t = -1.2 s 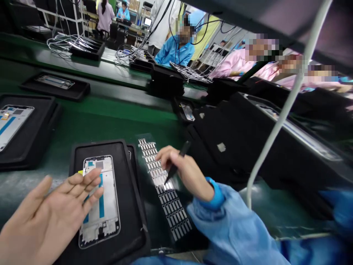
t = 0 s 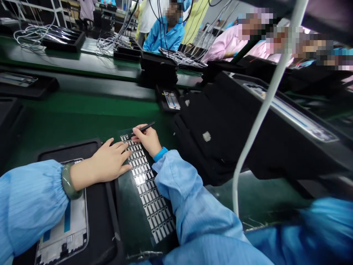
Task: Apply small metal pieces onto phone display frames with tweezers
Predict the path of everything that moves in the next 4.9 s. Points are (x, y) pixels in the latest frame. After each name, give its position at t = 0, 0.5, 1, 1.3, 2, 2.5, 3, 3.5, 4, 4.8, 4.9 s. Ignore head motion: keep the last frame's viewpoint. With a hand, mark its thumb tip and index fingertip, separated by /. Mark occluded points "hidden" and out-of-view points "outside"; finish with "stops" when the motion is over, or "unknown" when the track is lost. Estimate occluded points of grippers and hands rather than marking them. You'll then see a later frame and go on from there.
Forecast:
black tweezers: (143, 129) (149, 126) (104, 135) (87, 135) (81, 150) (81, 151) (87, 135) (79, 146) (76, 150) stops
small metal piece: hidden (128, 130) (78, 155) (57, 145) (57, 166) (56, 166) hidden hidden hidden hidden hidden
left hand: (130, 166)/(131, 154) (130, 154)/(130, 149) (79, 157)/(79, 172) (62, 185)/(68, 161) (57, 189)/(60, 178) (54, 188)/(64, 176) (56, 186)/(65, 177) (56, 187)/(64, 170) (55, 189)/(64, 169) (57, 196)/(64, 170) (57, 196)/(64, 171)
right hand: (132, 129)/(134, 129) (138, 120)/(140, 120) (87, 134)/(94, 132) (71, 135)/(79, 136) (59, 155)/(71, 156) (59, 155)/(69, 157) (64, 139)/(76, 139) (61, 152)/(68, 146) (62, 156)/(63, 149) stops

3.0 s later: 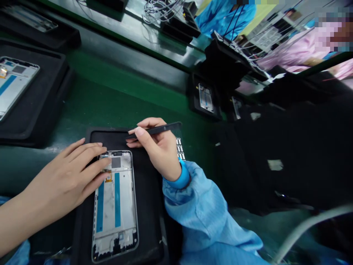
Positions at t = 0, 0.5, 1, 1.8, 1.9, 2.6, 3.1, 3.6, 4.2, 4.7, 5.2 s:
black tweezers: (154, 130) (137, 139) (133, 143) (134, 143) (134, 142) (131, 152) (128, 130) (165, 79) (161, 126) (153, 214) (217, 139)
black tray with phone frame: (119, 200) (119, 200) (119, 200) (119, 200) (119, 200) (119, 200) (120, 199) (126, 68) (130, 60) stops
black tray with phone frame: (205, 98) (205, 98) (205, 98) (205, 98) (205, 98) (205, 98) (205, 98) (205, 98) (179, 86) (134, 154) (121, 197)
left hand: (103, 174)/(109, 164) (104, 176)/(110, 157) (103, 177)/(109, 156) (103, 184)/(109, 157) (103, 184)/(109, 157) (103, 183)/(109, 157) (101, 179)/(109, 156) (73, 147)/(84, 130) (110, 127)/(110, 116) (119, 94)/(116, 86) (125, 136)/(120, 128)
right hand: (130, 129)/(134, 129) (118, 142)/(122, 134) (117, 146)/(117, 136) (117, 146)/(117, 139) (116, 145)/(117, 138) (110, 151)/(109, 150) (132, 131)/(131, 127) (165, 82)/(165, 87) (183, 103)/(184, 99) (150, 206)/(150, 202) (220, 130)/(194, 140)

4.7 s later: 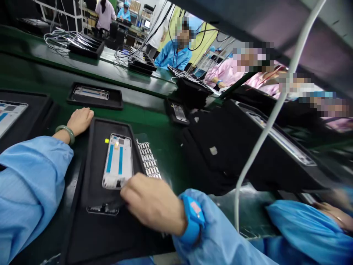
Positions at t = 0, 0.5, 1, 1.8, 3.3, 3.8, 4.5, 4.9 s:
black tweezers: (126, 204) (164, 138) (149, 134) (149, 135) (143, 151) (130, 148) (123, 152) (122, 153)
black tray with phone frame: (113, 163) (104, 206) (109, 204) stops
small metal piece: hidden hidden hidden hidden (118, 166) (111, 162) (106, 166) (105, 166)
left hand: (97, 117)/(95, 111) (101, 146)/(99, 142) (149, 169)/(141, 162) (144, 166)/(140, 162) (118, 168)/(108, 175) (100, 199)/(103, 174) (99, 197)/(102, 176) (100, 190)/(107, 175)
right hand: (123, 197)/(124, 196) (163, 131)/(152, 141) (141, 131)/(145, 134) (140, 132)/(142, 135) (131, 149)/(129, 149) (118, 146)/(119, 149) (107, 152)/(112, 153) (107, 155)/(110, 152)

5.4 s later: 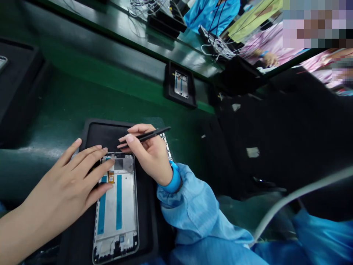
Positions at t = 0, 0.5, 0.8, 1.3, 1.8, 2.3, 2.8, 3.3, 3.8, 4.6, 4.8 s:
black tweezers: (145, 137) (140, 142) (136, 151) (136, 146) (130, 148) (133, 149) (150, 141) (135, 121) (149, 73) (142, 189) (158, 171)
black tray with phone frame: (115, 197) (115, 197) (115, 197) (115, 197) (115, 197) (115, 197) (115, 197) (115, 192) (92, 31) stops
black tray with phone frame: (181, 85) (181, 85) (181, 85) (181, 85) (181, 85) (181, 85) (181, 85) (181, 85) (161, 70) (132, 134) (120, 178)
left hand: (109, 182)/(113, 162) (110, 183)/(113, 159) (110, 182)/(113, 160) (109, 182)/(114, 159) (109, 183)/(113, 159) (109, 183)/(112, 158) (109, 181)/(113, 159) (97, 169)/(102, 142) (78, 146)/(75, 122) (82, 145)/(85, 124) (81, 139)/(82, 120)
right hand: (124, 135)/(128, 132) (120, 143)/(121, 136) (119, 147)/(116, 143) (115, 147)/(115, 142) (112, 148)/(110, 140) (117, 146)/(114, 141) (127, 139)/(124, 138) (142, 118)/(138, 116) (148, 82)/(152, 81) (144, 177)/(142, 172) (129, 250)/(135, 242)

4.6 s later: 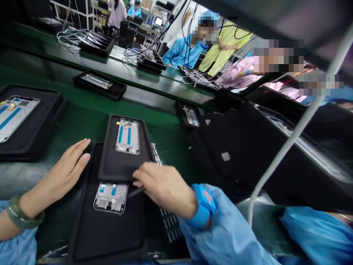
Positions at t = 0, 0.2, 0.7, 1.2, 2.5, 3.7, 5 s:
black tweezers: (136, 191) (149, 175) (174, 141) (155, 136) (155, 148) (136, 147) (131, 154)
black tray with phone frame: (126, 146) (119, 185) (112, 203) (116, 201) stops
small metal piece: hidden hidden hidden hidden (129, 161) (114, 157) (112, 163)
left hand: (88, 156)/(90, 140) (88, 151)/(89, 138) (94, 163)/(100, 144) (159, 180)/(152, 165) (131, 161)/(121, 170) (109, 191)/(112, 173) unknown
right hand: (137, 180)/(136, 177) (125, 244)/(131, 241) (174, 130)/(164, 139) (145, 135)/(148, 137) (139, 147)/(142, 145) (120, 146)/(125, 150) (113, 154)/(122, 157)

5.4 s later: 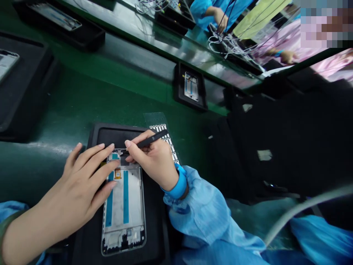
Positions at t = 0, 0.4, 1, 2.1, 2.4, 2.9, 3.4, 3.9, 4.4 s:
black tweezers: (145, 143) (140, 136) (148, 137) (147, 141) (140, 142) (141, 143) (143, 147) (146, 142) (138, 141)
right hand: (120, 143)/(131, 145) (118, 139)/(128, 143) (127, 137)/(130, 130) (126, 143)/(127, 135) (122, 144)/(121, 138) (123, 144)/(122, 138) (121, 147)/(121, 146) (124, 143)/(124, 140) (118, 144)/(118, 139)

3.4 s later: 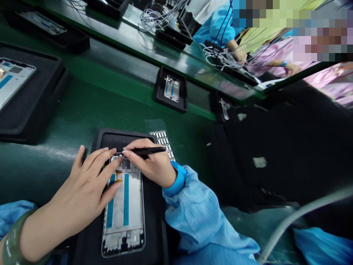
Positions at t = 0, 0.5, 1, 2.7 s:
black tweezers: (143, 151) (146, 146) (139, 146) (153, 91)
black tray with phone frame: (124, 199) (124, 199) (124, 199) (118, 134)
left hand: (117, 181)/(122, 160) (117, 180)/(122, 160) (117, 180)/(121, 160) (94, 162)/(89, 134)
right hand: (124, 151)/(123, 150) (127, 147)/(127, 145) (120, 148)/(121, 143) (149, 94)/(149, 96)

